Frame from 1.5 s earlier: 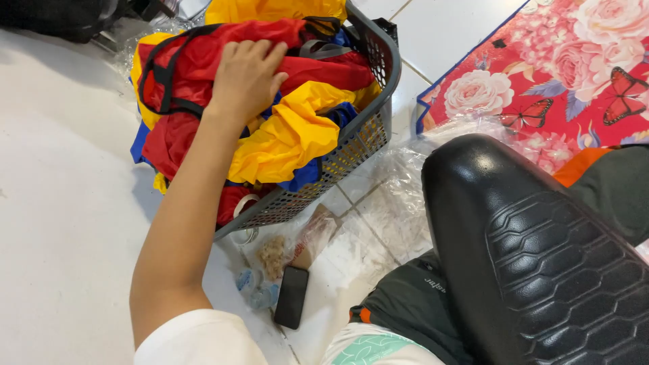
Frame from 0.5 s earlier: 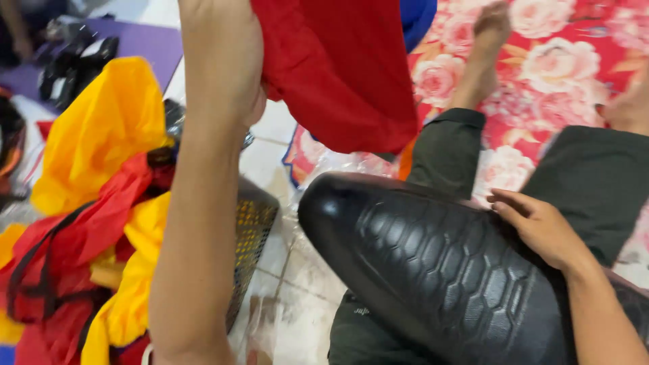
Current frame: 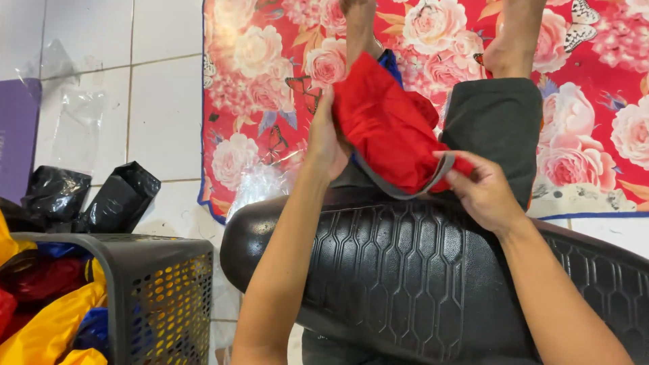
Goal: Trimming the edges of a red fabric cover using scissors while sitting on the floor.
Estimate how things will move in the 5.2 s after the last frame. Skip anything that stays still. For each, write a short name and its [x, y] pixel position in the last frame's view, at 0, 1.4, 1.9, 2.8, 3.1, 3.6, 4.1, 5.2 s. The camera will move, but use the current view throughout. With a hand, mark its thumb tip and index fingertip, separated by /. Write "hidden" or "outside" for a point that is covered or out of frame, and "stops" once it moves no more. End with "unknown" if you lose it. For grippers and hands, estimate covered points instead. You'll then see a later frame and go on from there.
red fabric cover with grey trim: [390, 130] [442, 103] [459, 164] [453, 146] [451, 143] [438, 159] [438, 146] [444, 141]
blue fabric cover: [390, 67] [22, 257] outside hidden hidden hidden hidden hidden
left hand: [329, 85]/[341, 81] [70, 291]/[35, 272] [427, 159]/[436, 140] [465, 185]/[465, 174] [452, 182]/[461, 165] [432, 163]/[440, 159] [415, 155]/[433, 147] [372, 153]/[375, 126]
right hand: [452, 177]/[454, 140] [463, 151]/[461, 140] [532, 165]/[511, 169] [515, 173]/[508, 158] [540, 180]/[525, 178] [574, 145]/[537, 139] [487, 168]/[481, 167] [636, 140]/[636, 128]

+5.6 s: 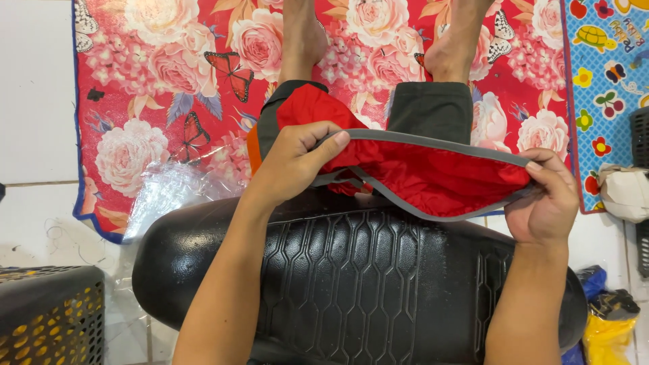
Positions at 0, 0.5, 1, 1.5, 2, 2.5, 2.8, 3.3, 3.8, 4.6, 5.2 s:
red fabric cover with grey trim: [401, 162] [410, 160] [393, 135] [371, 126] [420, 122] [394, 128] [383, 132] [390, 141] [389, 147] [394, 150] [388, 147]
left hand: [341, 139]/[344, 153] [348, 148]/[358, 144] [362, 146]/[371, 128] [411, 160]/[422, 159] [375, 145]/[391, 129] [379, 157]/[378, 154] [382, 152]/[387, 154] [401, 174]/[405, 173] [401, 181]/[394, 162] [378, 153]/[390, 139] [388, 177]/[411, 157]
right hand: [536, 170]/[529, 156] [540, 163]/[534, 149] [535, 150]/[515, 146] [421, 179]/[432, 177] [504, 182]/[512, 184] [480, 175]/[487, 169] [466, 172]/[472, 165] [420, 189]/[427, 188] [427, 195]/[426, 192] [452, 185]/[453, 178] [448, 182]/[456, 171]

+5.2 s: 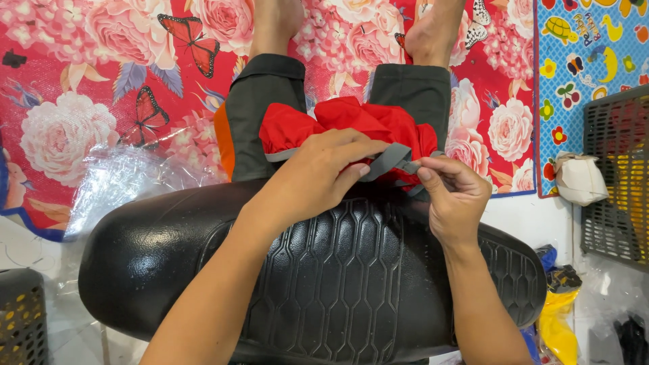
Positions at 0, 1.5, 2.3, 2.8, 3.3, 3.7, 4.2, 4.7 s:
red fabric cover with grey trim: [360, 132] [368, 124] [379, 140] [383, 144] [384, 134] [388, 137] stops
left hand: [362, 165]/[387, 145] [346, 122]/[368, 97] [314, 116]/[318, 118] [333, 122]/[332, 158] [365, 138]/[361, 174] [377, 164]/[383, 173] [358, 168]/[383, 147] [328, 99]/[368, 90]
right hand: [416, 169]/[424, 159] [410, 174]/[409, 164] [454, 148]/[459, 136] [445, 151]/[441, 139] [399, 181]/[406, 151] [420, 182]/[413, 155] [438, 177]/[430, 170] [436, 179]/[443, 174]

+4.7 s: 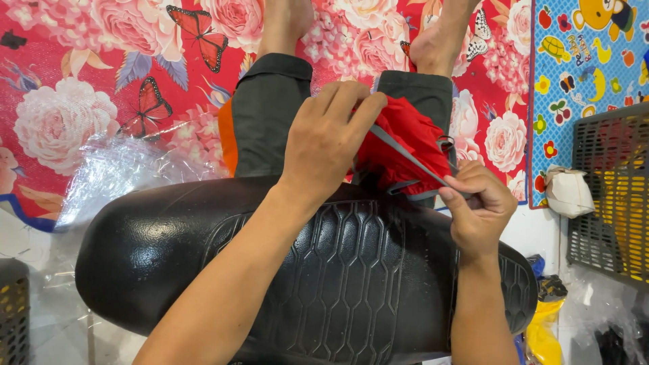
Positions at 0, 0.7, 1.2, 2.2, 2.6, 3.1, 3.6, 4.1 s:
red fabric cover with grey trim: [398, 144] [409, 145] [411, 144] [402, 144] [406, 139] [394, 141] stops
left hand: [345, 100]/[385, 94] [362, 144]/[368, 118] [370, 132]/[372, 148] [379, 149]/[391, 125] [397, 159]/[403, 110] [384, 141]/[395, 109] [383, 142]/[381, 150] [381, 138]/[381, 136]
right hand: [437, 185]/[444, 181] [471, 165]/[471, 162] [481, 157]/[482, 155] [442, 162]/[459, 151] [371, 192]/[397, 189] [415, 173]/[416, 164] [420, 178]/[412, 176] [409, 194]/[411, 149]

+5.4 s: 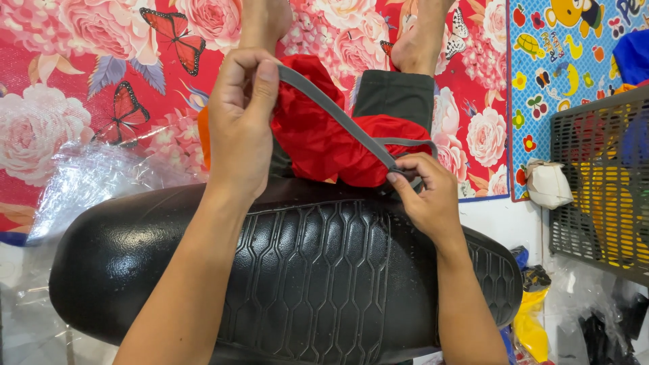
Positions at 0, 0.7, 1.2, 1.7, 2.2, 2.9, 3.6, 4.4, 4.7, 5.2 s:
red fabric cover with grey trim: [335, 132] [339, 128] [335, 129] [333, 128] [343, 134] [299, 97] [339, 147] [368, 160] [390, 155] [349, 135]
black-handled scissors: hidden hidden hidden hidden hidden hidden hidden outside [525, 359] [421, 214]
left hand: [273, 69]/[280, 70] [380, 191]/[382, 172] [380, 175]/[394, 171] [377, 173]/[394, 171] [391, 172]/[397, 181] [282, 139]/[270, 129] [359, 195]/[363, 190] [396, 216]/[395, 208] [409, 209]/[410, 197] [392, 185]/[396, 177]
right hand: [392, 179]/[394, 168] [394, 178]/[395, 171] [393, 178]/[400, 186] [385, 179]/[386, 191] [388, 191]/[389, 191] [522, 250]/[533, 245] [413, 340]/[409, 327] outside outside/[528, 356] [391, 223]/[407, 206]

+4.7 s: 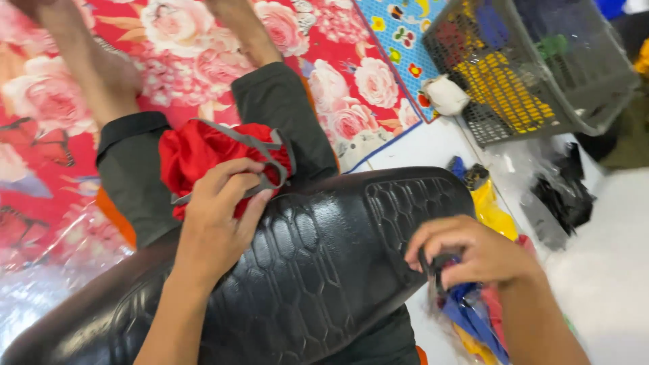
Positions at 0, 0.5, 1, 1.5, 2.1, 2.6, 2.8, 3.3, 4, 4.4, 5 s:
red fabric cover with grey trim: [218, 160] [181, 158] [180, 153] [173, 153] [170, 156] [168, 156] stops
black-handled scissors: [434, 272] [292, 194] [296, 207] [314, 175] [301, 179] [299, 180] [299, 180] [301, 179] [300, 180] [295, 180] [316, 167]
left hand: [266, 197]/[259, 187] [245, 183]/[244, 174] [245, 180]/[249, 169] [239, 180]/[234, 172] [237, 177]/[233, 160] [237, 180]/[234, 163] [237, 180]/[234, 164] [235, 179]/[233, 165] [234, 179]/[230, 164] [232, 176]/[228, 164] [228, 168]/[229, 155]
right hand: [438, 286]/[436, 268] [270, 215]/[281, 192] [289, 225]/[287, 201] [314, 194]/[313, 169] [307, 199]/[310, 174] [306, 200]/[308, 179] [308, 199]/[310, 178] [309, 198]/[309, 179] [307, 197]/[309, 180] [302, 196]/[305, 181] [311, 182]/[314, 161]

